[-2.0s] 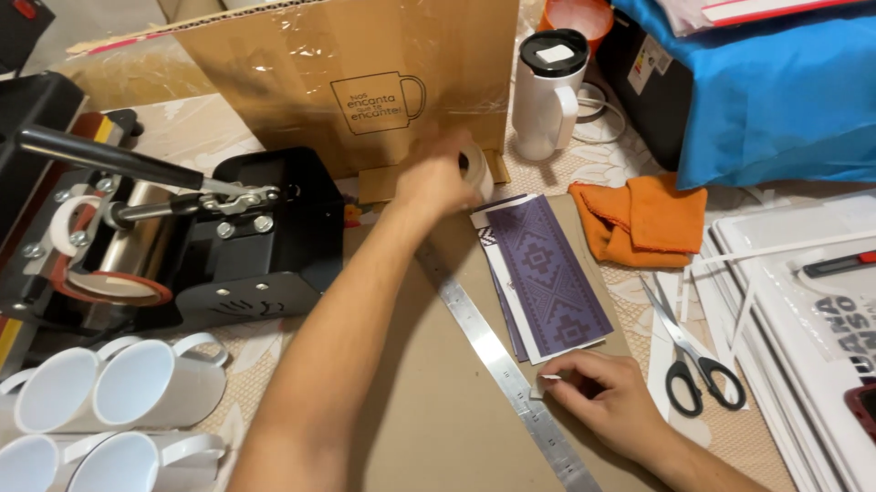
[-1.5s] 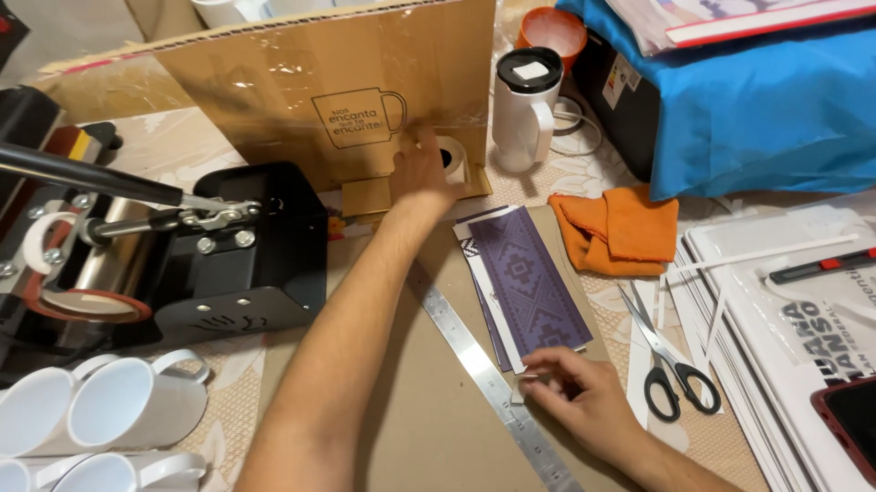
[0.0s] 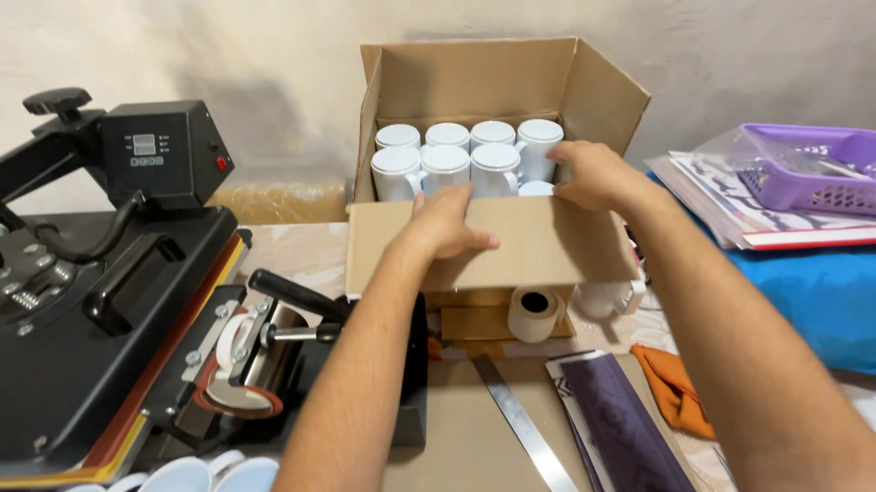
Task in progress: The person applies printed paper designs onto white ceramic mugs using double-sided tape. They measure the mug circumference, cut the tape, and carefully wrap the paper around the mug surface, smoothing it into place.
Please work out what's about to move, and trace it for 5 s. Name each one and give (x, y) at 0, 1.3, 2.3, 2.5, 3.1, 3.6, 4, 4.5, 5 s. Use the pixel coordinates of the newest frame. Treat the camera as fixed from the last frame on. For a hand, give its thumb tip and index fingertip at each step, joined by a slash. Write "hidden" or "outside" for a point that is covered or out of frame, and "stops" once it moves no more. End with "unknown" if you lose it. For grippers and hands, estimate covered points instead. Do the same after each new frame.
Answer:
white ceramic mug: (538, 148) (614, 261) outside outside outside stops
purple patterned paper: (623, 424) (623, 424) (623, 424) (615, 428) (650, 393) (590, 421) outside outside outside
left hand: (492, 244)/(472, 191) (489, 249)/(471, 192) outside/(480, 444) outside/(485, 451) outside/(403, 445) outside outside outside outside
right hand: (553, 189)/(550, 155) (623, 287)/(684, 184) (637, 430)/(661, 413) (636, 433)/(653, 420) (683, 403)/(684, 410) (631, 438)/(637, 434) outside outside outside

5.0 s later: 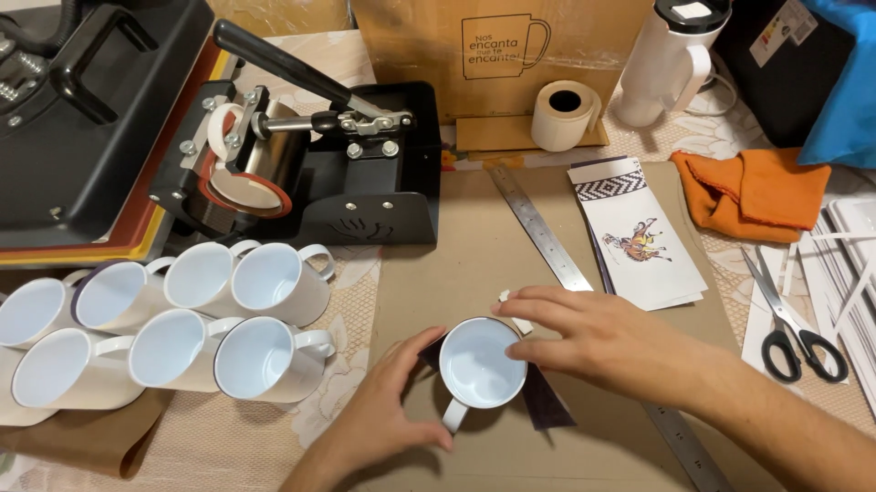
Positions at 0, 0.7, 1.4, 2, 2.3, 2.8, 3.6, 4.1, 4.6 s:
white ceramic mug: (482, 365) (457, 340) (476, 273) (477, 255) stops
purple patterned paper: (527, 369) (500, 306) (519, 282) (534, 263) stops
white double-sided tape strip: (512, 307) (515, 315) (518, 322) (540, 307) (552, 335) (572, 330) (553, 322) (560, 317) (598, 335)
left hand: (455, 443)/(442, 327) (466, 402)/(427, 315) (484, 326)/(453, 253) (476, 331)/(412, 247) (500, 318)/(530, 329) (561, 329)/(552, 326) (567, 324)/(557, 324) (572, 319)/(568, 305) (592, 354)/(591, 331)
right hand: (546, 347)/(515, 351) (502, 379)/(511, 356) (511, 307)/(519, 288) (541, 291)/(539, 293) (588, 329)/(578, 330) (607, 351)/(586, 335) (584, 341)/(575, 352) (581, 341)/(585, 359) (598, 338)/(611, 355)

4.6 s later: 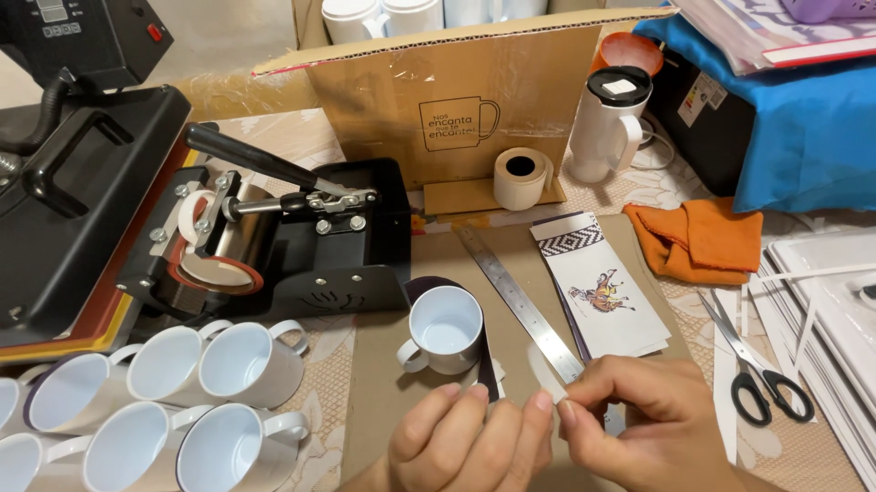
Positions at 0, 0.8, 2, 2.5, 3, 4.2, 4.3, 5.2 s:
black-handled scissors: (751, 365) (751, 365) (751, 365) (751, 365) (751, 365) (751, 365) (740, 361) (676, 455)
white double-sided tape strip: (554, 400) (466, 356) (425, 353) (572, 471) (569, 445) (517, 354) (514, 353) (509, 341)
white tape backing strip: hidden (598, 346) (620, 239) stops
left hand: (547, 424)/(543, 400) (441, 355)/(434, 346) (383, 365)/(381, 370) unknown
right hand: (556, 403)/(570, 419) (627, 362)/(627, 373) (646, 222)/(640, 232) (569, 431)/(556, 461) (603, 421)/(598, 428) (755, 375)/(770, 322) (748, 405)/(763, 369) (634, 465)/(650, 432)

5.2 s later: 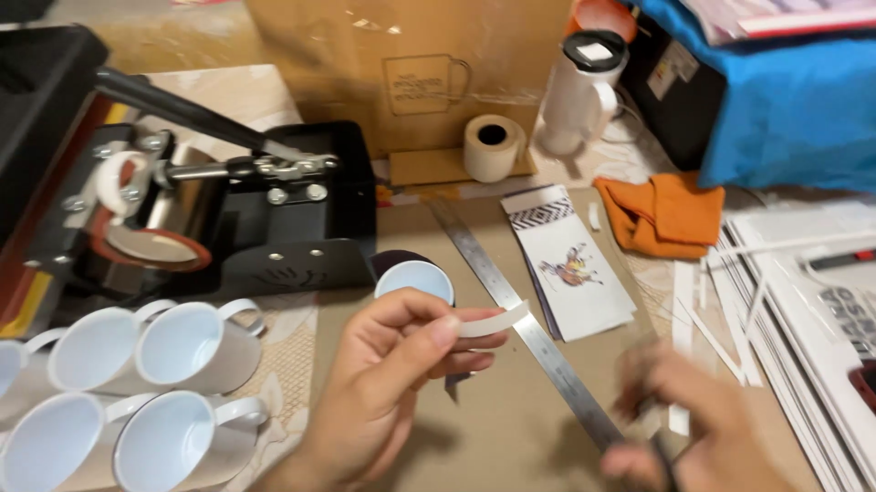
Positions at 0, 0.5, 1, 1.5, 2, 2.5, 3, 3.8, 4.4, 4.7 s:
black-handled scissors: (652, 430) (471, 392) (478, 379) (490, 372) (502, 365) (492, 384) (696, 299) (694, 322) stops
white double-sided tape strip: (490, 323) (468, 301) (462, 305) (443, 303) (428, 310) (434, 299) (423, 306) (464, 369) (484, 343) (512, 319)
small white tape piece: hidden hidden hidden (469, 283) (472, 278) (389, 230) (367, 246) (419, 314) (433, 292) (323, 279)
left hand: (451, 325)/(461, 332) (417, 313)/(422, 313) (407, 309)/(414, 315) (405, 304)/(411, 308) (404, 306)/(402, 314) (418, 303)/(379, 249) (397, 330)/(348, 271) (450, 388)/(399, 332) (454, 369)/(408, 308) (357, 361)/(308, 300)
right hand: (610, 442)/(624, 408) (461, 456)/(493, 419) (470, 452)/(495, 414) (467, 448)/(498, 409) (480, 439)/(502, 407) (474, 447)/(495, 422) (692, 339)/(700, 291) (490, 371)/(492, 336) (499, 355)/(506, 348) (510, 309)/(440, 290)

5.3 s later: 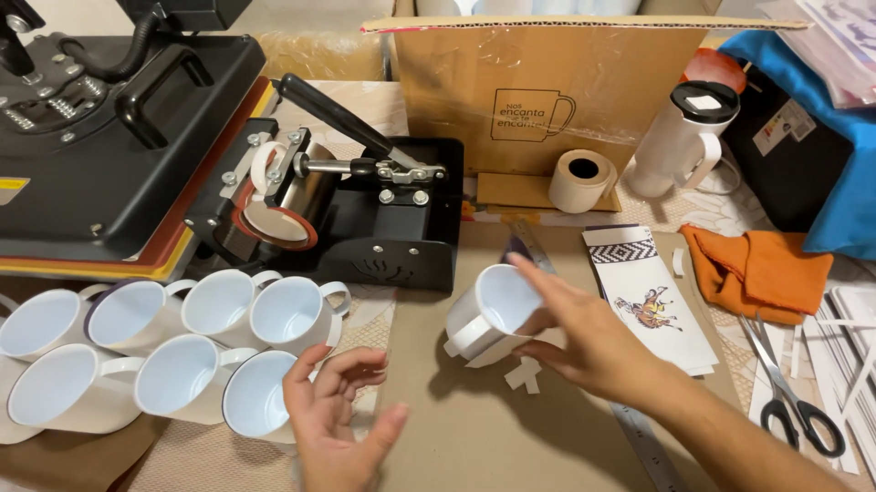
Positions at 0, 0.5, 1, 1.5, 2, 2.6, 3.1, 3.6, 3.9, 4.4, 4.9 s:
white ceramic mug: (493, 314) (616, 323) (563, 377) (523, 368) (502, 343) (507, 354) (507, 359) (504, 351) (500, 338) (505, 343) (499, 346)
purple patterned paper: (513, 335) (582, 388) (511, 303) (523, 336) (506, 331) (516, 348) (513, 354) (507, 354) (513, 349) stops
white double-sided tape strip: (689, 314) (743, 284) (654, 317) (572, 336) (555, 327) (560, 325) (559, 333) (559, 342) hidden hidden hidden
small white tape piece: (334, 331) (395, 343) (376, 277) (427, 324) (441, 329) (464, 406) (462, 421) (441, 335) (449, 339) (458, 347) (456, 328)
left hand: (405, 409)/(331, 346) (404, 399)/(396, 351) (508, 482)/(378, 287) (504, 430)/(427, 338) (491, 413)/(444, 334) (497, 419)/(477, 389) (493, 428)/(485, 396) (497, 437)/(440, 342) (500, 432)/(448, 340) (499, 437)/(458, 341) (495, 437)/(448, 336)
right hand: (514, 355)/(512, 259) (603, 399)/(755, 303) (570, 443)/(664, 328) (541, 433)/(584, 344) (541, 413)/(564, 338) (546, 406)/(566, 334) (521, 457)/(574, 339) (516, 448)/(559, 346) (554, 426)/(586, 354) (556, 394)/(583, 354) (568, 390)/(592, 349)

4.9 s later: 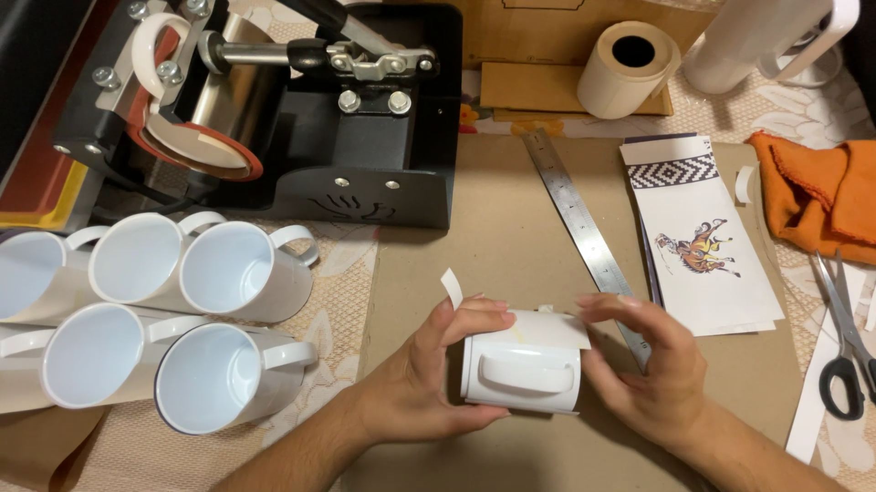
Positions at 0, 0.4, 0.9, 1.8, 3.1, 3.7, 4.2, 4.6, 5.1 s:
purple patterned paper: (534, 331) (535, 331) (532, 334) (526, 320) stops
white double-sided tape strip: hidden hidden hidden (598, 296) hidden (584, 306) (589, 308) (590, 309) (589, 319)
small white tape piece: (452, 287) (448, 289) (446, 305) (438, 274) (439, 266) (451, 271) (459, 288) (456, 283) (451, 276)
left hand: (501, 412)/(440, 308) (502, 413)/(438, 308) (506, 413)/(441, 319) (502, 397)/(428, 293) (502, 400)/(434, 286) (503, 401)/(445, 288) (502, 388)/(455, 308) (497, 392)/(448, 301) (497, 395)/(442, 293)
right hand: (591, 351)/(631, 308) (586, 380)/(622, 303) (584, 393)/(622, 307) (558, 408)/(607, 306) (551, 420)/(598, 314) (553, 408)/(596, 314) (557, 406)/(600, 317) (556, 408)/(602, 321) (556, 411)/(600, 326)

